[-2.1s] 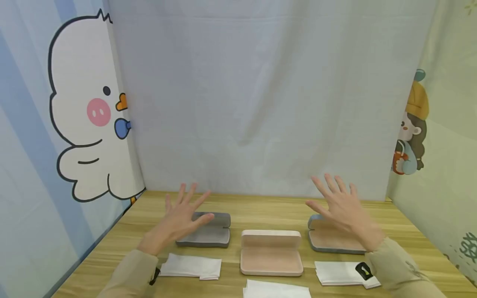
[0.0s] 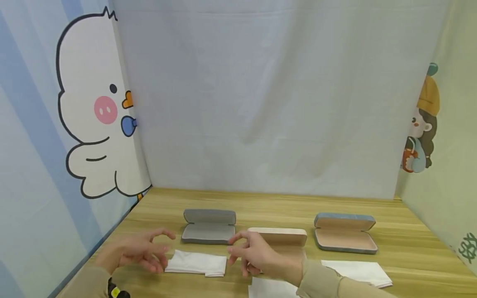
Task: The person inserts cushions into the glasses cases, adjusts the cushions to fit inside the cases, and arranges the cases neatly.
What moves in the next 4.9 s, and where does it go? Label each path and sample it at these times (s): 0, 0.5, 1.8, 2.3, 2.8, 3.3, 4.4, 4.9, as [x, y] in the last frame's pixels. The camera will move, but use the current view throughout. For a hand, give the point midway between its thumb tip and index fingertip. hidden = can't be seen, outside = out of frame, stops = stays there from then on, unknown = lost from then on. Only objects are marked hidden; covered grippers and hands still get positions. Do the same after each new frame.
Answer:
folded white cloth: [197, 263] [197, 263] [199, 262] [200, 240] [205, 228] [207, 228] [208, 230] [203, 231]
left hand: [174, 237] [173, 247] [179, 256] [181, 231] [186, 220] [190, 221] [188, 225] [181, 223]
right hand: [225, 241] [222, 257] [218, 264] [217, 237] [222, 224] [223, 226] [228, 232] [225, 229]

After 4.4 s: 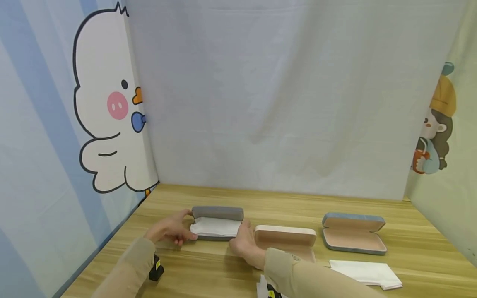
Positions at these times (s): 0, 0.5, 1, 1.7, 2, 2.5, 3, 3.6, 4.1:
gray glasses case: [217, 224] [213, 224] [208, 224] [207, 224] [207, 224] stops
folded white cloth: [216, 227] [212, 228] [206, 228] [207, 228] [206, 227] [206, 228] [206, 229] [206, 229] hidden
left hand: [196, 221] [189, 220] [184, 220] [185, 221] [184, 220] [183, 220] [183, 219] [187, 221] [187, 223]
right hand: [236, 229] [233, 227] [226, 225] stops

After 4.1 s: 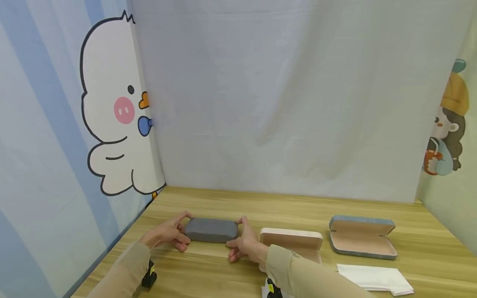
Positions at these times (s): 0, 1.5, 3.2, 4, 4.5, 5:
gray glasses case: [211, 230] [221, 230] stops
folded white cloth: [265, 291] [265, 291] [265, 291] [297, 292] [295, 279] [291, 257]
left hand: [192, 225] [216, 214] [263, 279] [265, 285] [264, 263] [262, 246]
right hand: [228, 228] [236, 213] [323, 282] unknown

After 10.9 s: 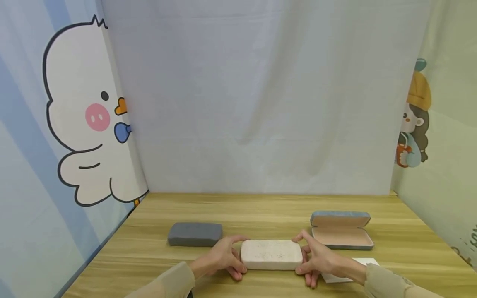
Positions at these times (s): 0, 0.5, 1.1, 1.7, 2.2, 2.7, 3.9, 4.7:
folded white cloth: [341, 278] [341, 278] [341, 278] [341, 278] [369, 268] [372, 269] [371, 238] [366, 232]
left hand: [245, 247] [244, 240] [294, 252] [318, 262] [320, 262] [325, 272] [318, 238] [314, 231]
right hand: [288, 249] [293, 240] [320, 227] [357, 241] [366, 256] [363, 260] [359, 235] [353, 230]

